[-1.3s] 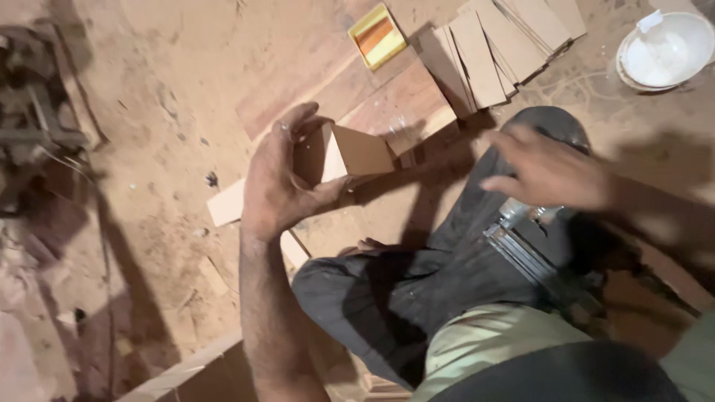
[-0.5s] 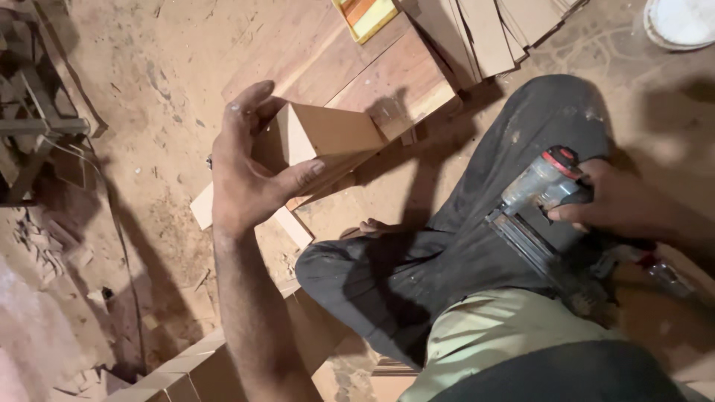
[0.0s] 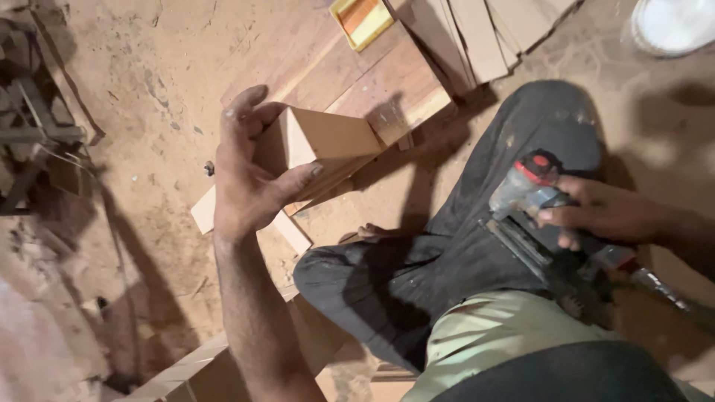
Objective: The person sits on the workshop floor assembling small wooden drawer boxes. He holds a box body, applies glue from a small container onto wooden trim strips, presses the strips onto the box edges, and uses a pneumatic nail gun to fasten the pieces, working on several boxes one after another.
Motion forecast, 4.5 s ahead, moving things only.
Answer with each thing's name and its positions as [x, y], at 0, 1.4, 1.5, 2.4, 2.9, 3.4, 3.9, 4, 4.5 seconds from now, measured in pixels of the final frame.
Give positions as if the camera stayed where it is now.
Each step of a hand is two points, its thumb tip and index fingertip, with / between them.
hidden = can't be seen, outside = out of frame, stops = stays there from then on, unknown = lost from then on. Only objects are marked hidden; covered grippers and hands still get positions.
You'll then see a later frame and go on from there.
small wooden drawer box: [315, 143] [342, 149] [346, 138] [369, 124] [379, 108] [384, 106] [374, 87] [374, 85] [381, 95]
pneumatic nail gun: [544, 223] [422, 81] [424, 69] [469, 50] [489, 9] [427, 21] [349, 38] [346, 36] [361, 49]
left hand: [321, 170]/[262, 98] [414, 120]/[391, 68] [410, 107]/[395, 58] [428, 95]/[427, 57] [412, 48]/[399, 22] [363, 105]/[341, 93] [352, 76]/[333, 65] stops
right hand: [540, 217]/[534, 199] [462, 29]/outside [464, 17]/outside [504, 17]/outside outside outside outside outside outside

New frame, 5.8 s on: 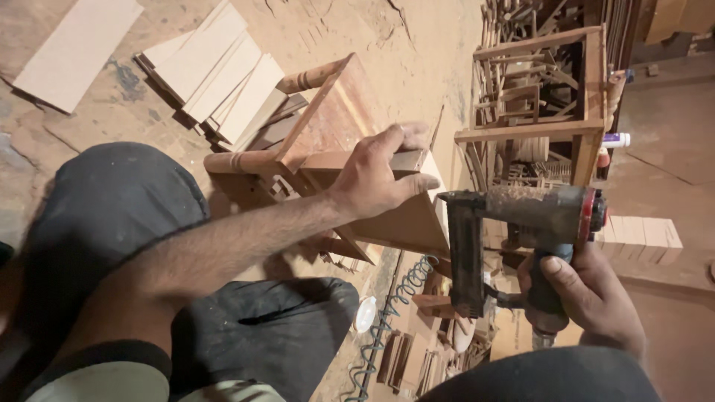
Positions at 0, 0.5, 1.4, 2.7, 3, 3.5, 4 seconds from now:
small wooden drawer box: [391, 207] [391, 204] [390, 205] [358, 258] [299, 251] [290, 283] [254, 320]
pneumatic nail gun: [523, 237] [517, 202] [518, 211] hidden hidden hidden hidden
left hand: [431, 185]/[418, 132] [434, 184]/[417, 119] [430, 184]/[416, 114] [294, 244]/[309, 210] [223, 248]/[233, 224] [213, 311]/[218, 262] [217, 312]/[253, 265]
right hand: [550, 257]/[534, 231] [554, 221]/[532, 194] [548, 229]/[534, 200] [373, 297]/[372, 290] [343, 285]/[335, 261] [337, 285]/[330, 266] [312, 268]/[305, 245]

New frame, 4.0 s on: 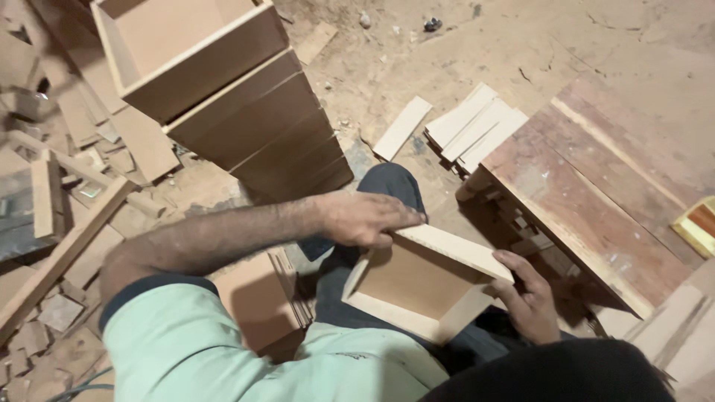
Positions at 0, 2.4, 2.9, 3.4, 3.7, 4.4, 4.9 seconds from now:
small wooden drawer box: [425, 281] outside outside hidden hidden hidden hidden
right hand: [500, 280]/[498, 259] [341, 13]/outside outside [466, 50]/[468, 42] [688, 162]/[679, 179] [542, 237]/[541, 243] [544, 231]/[555, 232]

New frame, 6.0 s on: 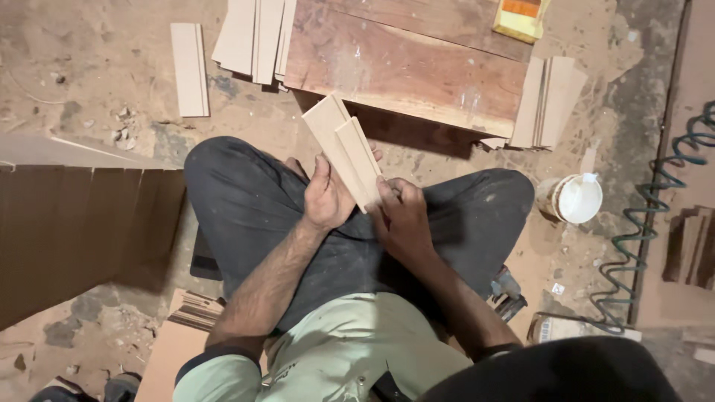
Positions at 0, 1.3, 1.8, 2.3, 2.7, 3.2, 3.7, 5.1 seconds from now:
grooved wooden strips: [346, 153] [370, 173] [370, 178] [339, 195] [357, 199] [360, 197] [358, 197] [356, 192]
flat glue spreader: [585, 186] [585, 186] [585, 186] [584, 194] [583, 199] [584, 207] [579, 215] [573, 219]
left hand: [316, 156]/[356, 138] [351, 177]/[385, 168] [353, 182]/[384, 173] [347, 203]/[357, 192] [361, 199]/[371, 180] [364, 194]/[374, 181] stops
right hand: [371, 207]/[378, 180] [374, 215]/[376, 192] [377, 219]/[376, 197] [408, 228]/[417, 208] [568, 209]/[585, 204] [560, 217]/[563, 215] [574, 227]/[575, 220] [567, 229]/[569, 224]

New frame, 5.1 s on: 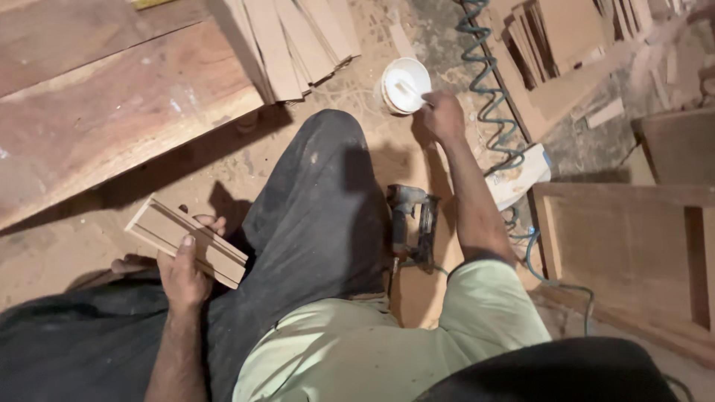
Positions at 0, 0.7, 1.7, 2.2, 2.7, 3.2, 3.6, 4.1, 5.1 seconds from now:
grooved wooden strips: [187, 241] [189, 244] [213, 222] [217, 216] [204, 219] [199, 222] [198, 227] [200, 230] [155, 235]
flat glue spreader: [412, 95] [415, 102] [302, 171] [184, 224] [154, 241] [166, 238] [157, 243] [149, 219] [171, 198]
left hand: [188, 236]/[195, 217] [191, 239]/[194, 217] [229, 236]/[202, 205] [221, 242]/[193, 201] [218, 239]/[182, 203] [215, 237]/[179, 205] [215, 240]/[179, 210] [215, 242]/[180, 212] [182, 244]/[161, 212]
right hand: [420, 104]/[420, 97] [422, 109]/[421, 106] [350, 181]/[338, 171] [286, 201]/[253, 200] [271, 205]/[242, 205] [284, 209]/[248, 208] [282, 216]/[244, 216] [264, 201]/[233, 198] [255, 189]/[233, 172]

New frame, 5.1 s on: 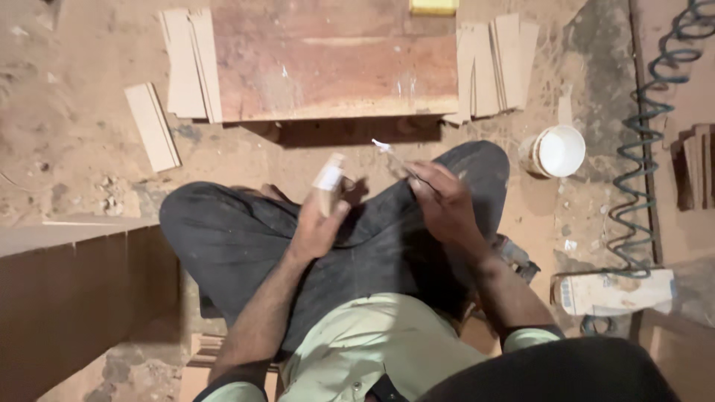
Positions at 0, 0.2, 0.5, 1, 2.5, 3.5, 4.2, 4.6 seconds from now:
grooved wooden strips: [330, 184] [262, 160] [259, 146] [260, 150] [230, 144] [274, 154] [267, 152] [273, 148]
flat glue spreader: [394, 160] [382, 155] [339, 160] [326, 185] [333, 199] [342, 162] [333, 167] [332, 175]
left hand: [343, 200]/[342, 170] [239, 155]/[253, 124] [211, 138]/[237, 106] [213, 144]/[240, 113] [190, 143]/[213, 98] [231, 137]/[255, 118] [217, 143]/[246, 121] [225, 140]/[252, 115]
right hand: [417, 185]/[409, 164] [401, 185]/[390, 165] [345, 192]/[342, 166] [351, 203]/[340, 191] [371, 215]/[349, 200] [363, 194]/[354, 176] [349, 202]/[340, 183] [350, 204]/[341, 187]

